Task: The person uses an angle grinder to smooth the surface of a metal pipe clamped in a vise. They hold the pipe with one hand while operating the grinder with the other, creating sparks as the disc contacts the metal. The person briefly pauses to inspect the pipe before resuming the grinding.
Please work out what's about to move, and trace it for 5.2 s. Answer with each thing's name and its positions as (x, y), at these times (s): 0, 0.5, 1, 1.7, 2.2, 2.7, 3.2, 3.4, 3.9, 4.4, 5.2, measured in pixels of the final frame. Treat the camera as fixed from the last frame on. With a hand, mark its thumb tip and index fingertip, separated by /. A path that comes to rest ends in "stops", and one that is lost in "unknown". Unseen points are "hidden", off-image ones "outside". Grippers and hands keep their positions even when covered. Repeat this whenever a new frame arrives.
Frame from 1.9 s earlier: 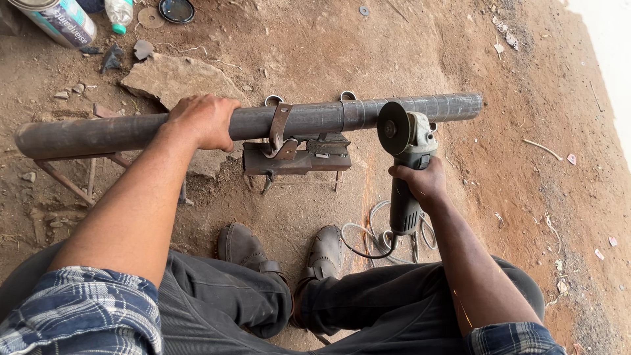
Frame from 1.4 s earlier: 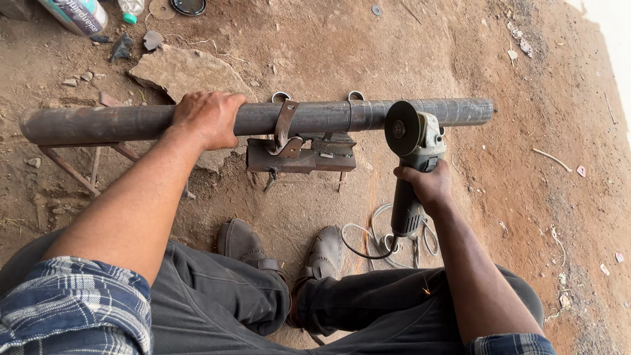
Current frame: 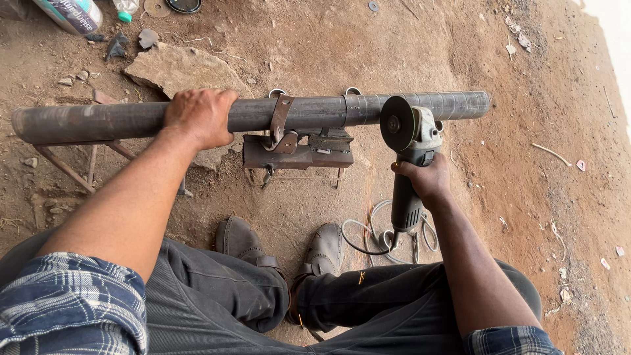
left hand: (225, 135)/(224, 109) (226, 141)/(230, 109) (227, 139)/(231, 108) (229, 138)/(233, 102) (229, 139)/(233, 107) (228, 137)/(234, 96) (228, 138)/(232, 105) (229, 137)/(232, 107) (232, 138)/(233, 97) (230, 137)/(232, 106) (232, 136)/(231, 111)

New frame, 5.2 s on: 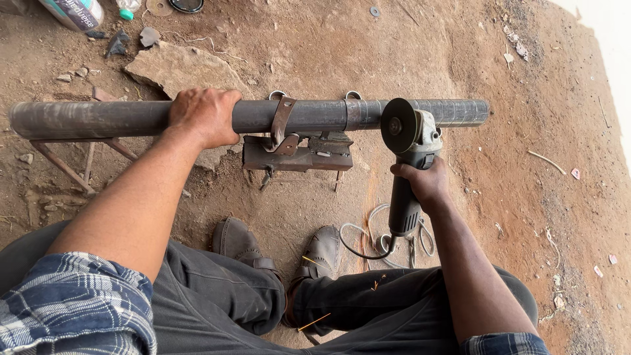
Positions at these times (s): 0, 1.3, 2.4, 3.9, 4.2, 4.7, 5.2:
left hand: (232, 137)/(231, 111) (231, 132)/(235, 95) (234, 136)/(235, 103) stops

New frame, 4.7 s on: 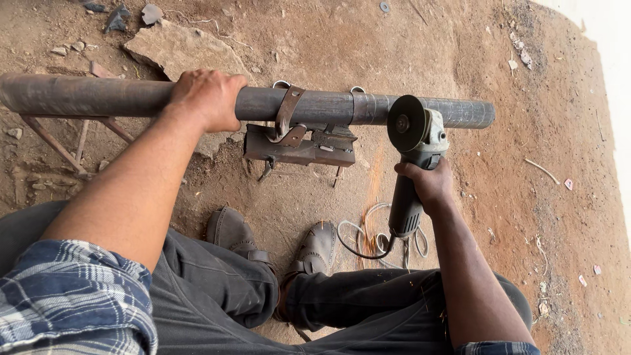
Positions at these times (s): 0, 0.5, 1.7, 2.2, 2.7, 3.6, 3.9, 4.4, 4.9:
left hand: (226, 119)/(234, 95) (232, 123)/(234, 91) (236, 128)/(237, 92) (236, 126)/(240, 89) (236, 128)/(238, 93) (236, 128)/(241, 85) (236, 129)/(243, 87) (235, 132)/(244, 87) (236, 128)/(243, 82)

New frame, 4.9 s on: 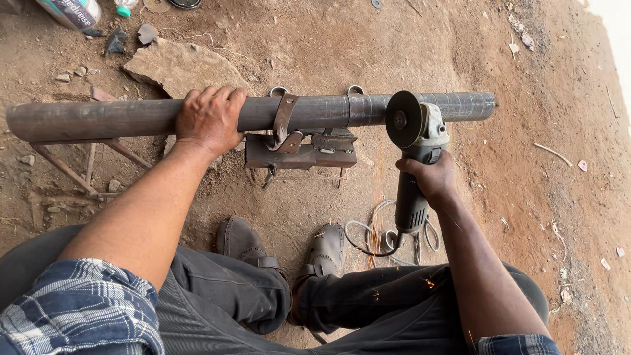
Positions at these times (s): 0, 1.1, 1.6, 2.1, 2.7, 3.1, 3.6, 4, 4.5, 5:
corded angle grinder: (418, 160) (417, 159) (430, 156) (427, 161) (424, 164) (420, 161) (413, 161) (406, 166) stops
long gray metal pipe: (255, 113) (255, 112) (255, 114) (261, 114) (275, 123) (274, 121) (279, 117) (274, 115) (271, 113) (268, 114)
left hand: (236, 136)/(240, 90) (233, 125)/(243, 91) (232, 132)/(237, 98) (229, 137)/(236, 100) (225, 148)/(236, 102) (218, 146)/(228, 100) (224, 138)/(227, 104) (226, 135)/(231, 104) stops
right hand: (400, 167)/(408, 160) (401, 166)/(410, 156) (413, 161)/(422, 154) (411, 162)/(419, 160) (406, 163)/(414, 161) (403, 165)/(411, 164) (396, 167)/(407, 161) (391, 171)/(399, 166) stops

